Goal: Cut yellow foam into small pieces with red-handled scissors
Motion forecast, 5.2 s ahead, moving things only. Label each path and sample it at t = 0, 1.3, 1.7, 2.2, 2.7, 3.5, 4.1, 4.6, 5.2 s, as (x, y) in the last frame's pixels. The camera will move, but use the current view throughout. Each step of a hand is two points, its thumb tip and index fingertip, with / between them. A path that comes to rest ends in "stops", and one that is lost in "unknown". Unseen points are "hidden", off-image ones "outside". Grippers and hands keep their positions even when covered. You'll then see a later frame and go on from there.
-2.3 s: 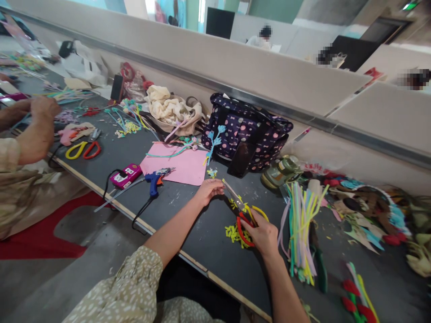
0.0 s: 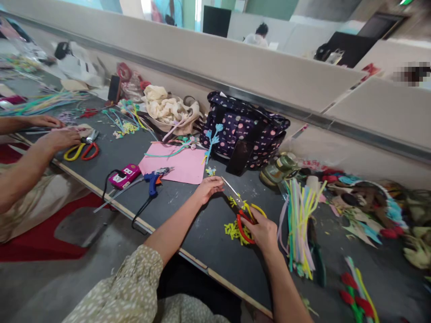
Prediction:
left hand: (223, 183)/(222, 182) (221, 180)/(219, 176) (221, 180)/(219, 178) (221, 182)/(220, 180) (224, 182)/(220, 182) (223, 183)/(219, 182) (222, 183)/(220, 183) (222, 183)/(219, 183) (216, 175)/(214, 175)

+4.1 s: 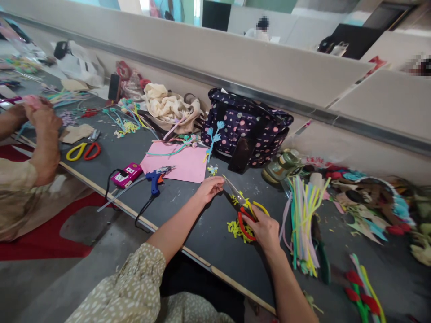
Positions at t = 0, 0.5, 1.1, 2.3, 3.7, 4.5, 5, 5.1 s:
red and yellow handled scissors: (244, 205) (244, 204) (244, 203) (251, 204) (258, 200) (256, 199) (255, 201) (251, 201)
left hand: (224, 181)/(222, 181) (224, 181)/(221, 181) (218, 174)/(216, 174) (220, 179)/(220, 179) (245, 221)/(242, 217) (245, 221)/(240, 217) (231, 183)/(228, 185) (227, 180)/(225, 179)
right hand: (245, 216)/(249, 204) (243, 215)/(250, 205) (245, 214)/(251, 206) (249, 210)/(255, 206) (255, 206)/(263, 201) (255, 206)/(262, 202) (252, 209)/(260, 201) (249, 210)/(257, 202)

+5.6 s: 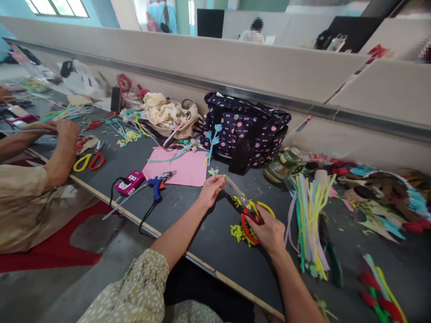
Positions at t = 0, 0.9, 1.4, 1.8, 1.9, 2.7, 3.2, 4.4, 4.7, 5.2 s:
left hand: (224, 179)/(224, 178) (231, 189)/(230, 188) (233, 195)/(234, 197) (233, 193)/(234, 194) (235, 194)/(236, 195) (224, 180)/(222, 180) (225, 182)/(223, 181) (223, 181)/(221, 181) (222, 178)/(222, 181) (224, 182)/(223, 180)

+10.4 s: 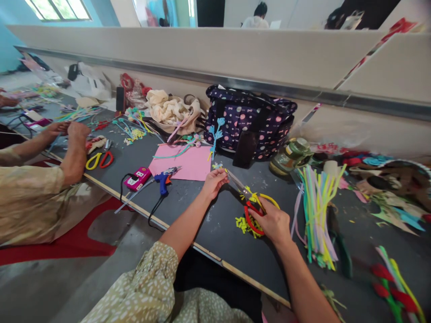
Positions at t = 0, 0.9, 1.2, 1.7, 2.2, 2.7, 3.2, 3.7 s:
left hand: (227, 174)/(226, 172) (228, 175)/(226, 174) (227, 175)/(225, 173) (225, 173)/(224, 170) (227, 175)/(225, 173) (228, 175)/(225, 174) (226, 174)/(224, 171) (221, 170)/(218, 167)

